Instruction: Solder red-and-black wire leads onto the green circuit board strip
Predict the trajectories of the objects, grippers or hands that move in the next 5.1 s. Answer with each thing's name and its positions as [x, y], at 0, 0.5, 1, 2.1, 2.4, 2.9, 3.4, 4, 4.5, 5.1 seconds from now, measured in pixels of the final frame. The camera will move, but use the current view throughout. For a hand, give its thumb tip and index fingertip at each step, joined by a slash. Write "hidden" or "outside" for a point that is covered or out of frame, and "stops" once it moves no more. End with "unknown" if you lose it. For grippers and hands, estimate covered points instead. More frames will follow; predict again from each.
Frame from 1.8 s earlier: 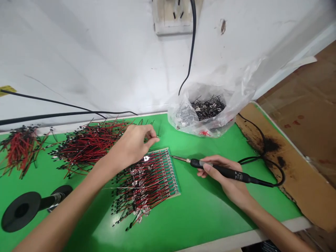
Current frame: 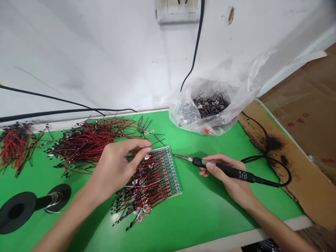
black soldering iron: [226, 170] [224, 170] [225, 170] [224, 169] [224, 170] [224, 170] [225, 171] [225, 171] [227, 172] [229, 163]
short black lead with metal terminal: [152, 145] [153, 153] [158, 153] [158, 150] stops
left hand: [149, 150]/[152, 147] [152, 158]/[156, 154] [154, 163]/[157, 163] [156, 160]/[156, 162] [158, 160]/[156, 163] [159, 159]/[156, 163] [159, 159]/[157, 163] [160, 159]/[156, 162] [159, 159]/[156, 163] [156, 161]/[157, 160]
right hand: [204, 163]/[203, 162] [205, 163]/[202, 162] [205, 165]/[203, 162] [205, 165]/[204, 163] [205, 164]/[203, 162] [204, 165]/[203, 162] [205, 168]/[204, 163] [205, 167]/[205, 163] [207, 167]/[206, 163] [215, 161]/[211, 158]

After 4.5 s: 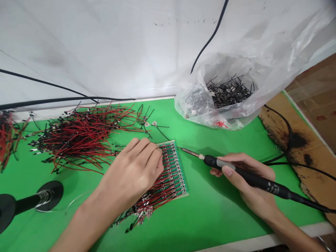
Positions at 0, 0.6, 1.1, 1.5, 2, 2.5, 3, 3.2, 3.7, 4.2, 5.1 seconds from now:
black soldering iron: [246, 176] [250, 165] [245, 163] [253, 166] [247, 173] [247, 172] [247, 172] [247, 173] [245, 176] [244, 176] [242, 173]
thin silver solder wire: [77, 198] [77, 198] [77, 198] [77, 198] [77, 198] [77, 198] [77, 198] [77, 198] [79, 194] [87, 179] [91, 179]
short black lead with metal terminal: [162, 148] [162, 147] [161, 147] [153, 149] stops
left hand: [162, 157]/[159, 161] [158, 159]/[160, 158] [154, 159]/[160, 156] [152, 168]/[158, 159] [149, 172]/[149, 161] [149, 160]/[151, 155] [147, 168]/[152, 155] [144, 177]/[148, 166] [144, 190]/[154, 186] [149, 169]/[158, 165] [151, 169]/[158, 163]
right hand: [219, 167]/[219, 163] [230, 160]/[225, 156] [233, 163]/[224, 158] [235, 165]/[228, 160] [228, 169]/[222, 163] [228, 166]/[220, 162] [228, 165]/[221, 163] [227, 167]/[220, 163] [222, 172]/[218, 164] [221, 171]/[217, 163] [223, 167]/[218, 162]

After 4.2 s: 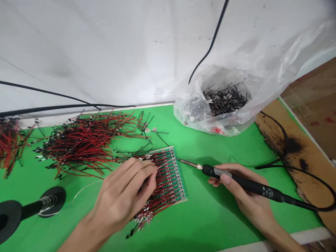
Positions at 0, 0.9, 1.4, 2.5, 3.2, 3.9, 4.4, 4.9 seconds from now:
thin silver solder wire: [90, 185] [94, 184] [93, 185] [95, 192] stops
short black lead with metal terminal: [149, 126] [149, 126] [149, 126] [149, 126] [165, 124] [167, 158] [168, 160] [169, 159]
left hand: [150, 175]/[158, 171] [151, 175]/[158, 169] [154, 174]/[159, 169] [151, 149]/[154, 142] [163, 128]/[163, 127] [160, 165]/[166, 153] [161, 169]/[166, 162] [163, 169]/[167, 166]

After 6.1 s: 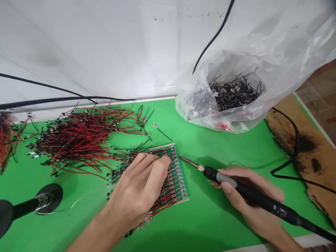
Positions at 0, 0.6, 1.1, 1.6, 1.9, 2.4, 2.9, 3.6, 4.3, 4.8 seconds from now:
black soldering iron: [248, 193] [253, 192] [257, 191] [253, 192] [251, 191] [251, 191] stops
thin silver solder wire: [90, 193] [90, 193] [89, 193] [91, 188] [92, 187] [91, 188] [92, 188] [82, 205] [82, 212] [82, 212]
short black lead with metal terminal: [171, 157] [172, 155] [155, 158] [155, 158] [155, 158] [155, 158] [155, 158] [155, 158] [155, 158] hidden
short black lead with metal terminal: [162, 132] [162, 132] [162, 132] [162, 132] [162, 132] [162, 132] [162, 132] [162, 132] [161, 131] [157, 162]
left hand: [165, 171]/[170, 163] [165, 168]/[171, 158] [148, 190]/[156, 185] [152, 181]/[160, 177] [152, 180]/[159, 175] [155, 179]/[161, 174] [157, 179]/[162, 173] [153, 211]/[165, 206] [153, 123]/[156, 124] [153, 161]/[151, 167]
right hand: [221, 182]/[221, 175] [224, 182]/[225, 175] [232, 183]/[228, 174] [225, 183]/[223, 176] [225, 182]/[223, 176] stops

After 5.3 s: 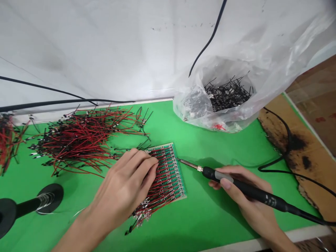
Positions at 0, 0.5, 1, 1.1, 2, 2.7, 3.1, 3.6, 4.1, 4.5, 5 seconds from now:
black soldering iron: [242, 186] [243, 187] [244, 187] [244, 187] [244, 189] [250, 191] [251, 184] [249, 184] [247, 188] stops
thin silver solder wire: [80, 211] [80, 211] [80, 211] [80, 211] [80, 211] [80, 211] [80, 211] [79, 210] [78, 209] [93, 193] [94, 192]
black solder spool: [28, 206] [28, 206] [28, 206] [28, 206] [28, 206] [28, 206] [28, 206] [28, 206] [28, 207] [36, 205] [32, 209]
left hand: [153, 167]/[159, 163] [158, 170]/[163, 169] [158, 171]/[164, 169] [158, 171]/[164, 169] [159, 172]/[164, 169] [160, 171]/[164, 169] [159, 177]/[164, 170] unknown
right hand: [219, 178]/[217, 174] [218, 178]/[218, 174] [219, 179]/[217, 174] [218, 179]/[217, 174] [219, 182]/[219, 175] [224, 181]/[224, 175] [233, 179]/[226, 172] [229, 178]/[221, 174] [224, 183]/[220, 176] [223, 182]/[220, 175] [221, 182]/[219, 175]

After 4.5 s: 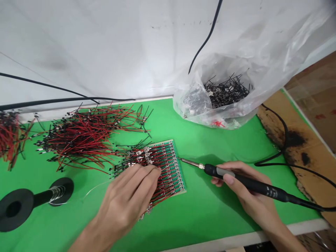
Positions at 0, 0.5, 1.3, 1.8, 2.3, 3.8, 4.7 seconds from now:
thin silver solder wire: [96, 187] [97, 186] [99, 188] [90, 206] [95, 206] [95, 206] hidden
small bunch of black leads: [142, 116] [142, 116] [142, 116] [142, 116] [142, 118] [140, 115] [143, 148]
left hand: [151, 180]/[159, 173] [152, 180]/[160, 173] [154, 181]/[162, 171] [157, 202]/[167, 199] [134, 130]/[140, 129] [127, 122]/[132, 120] [128, 166]/[143, 157]

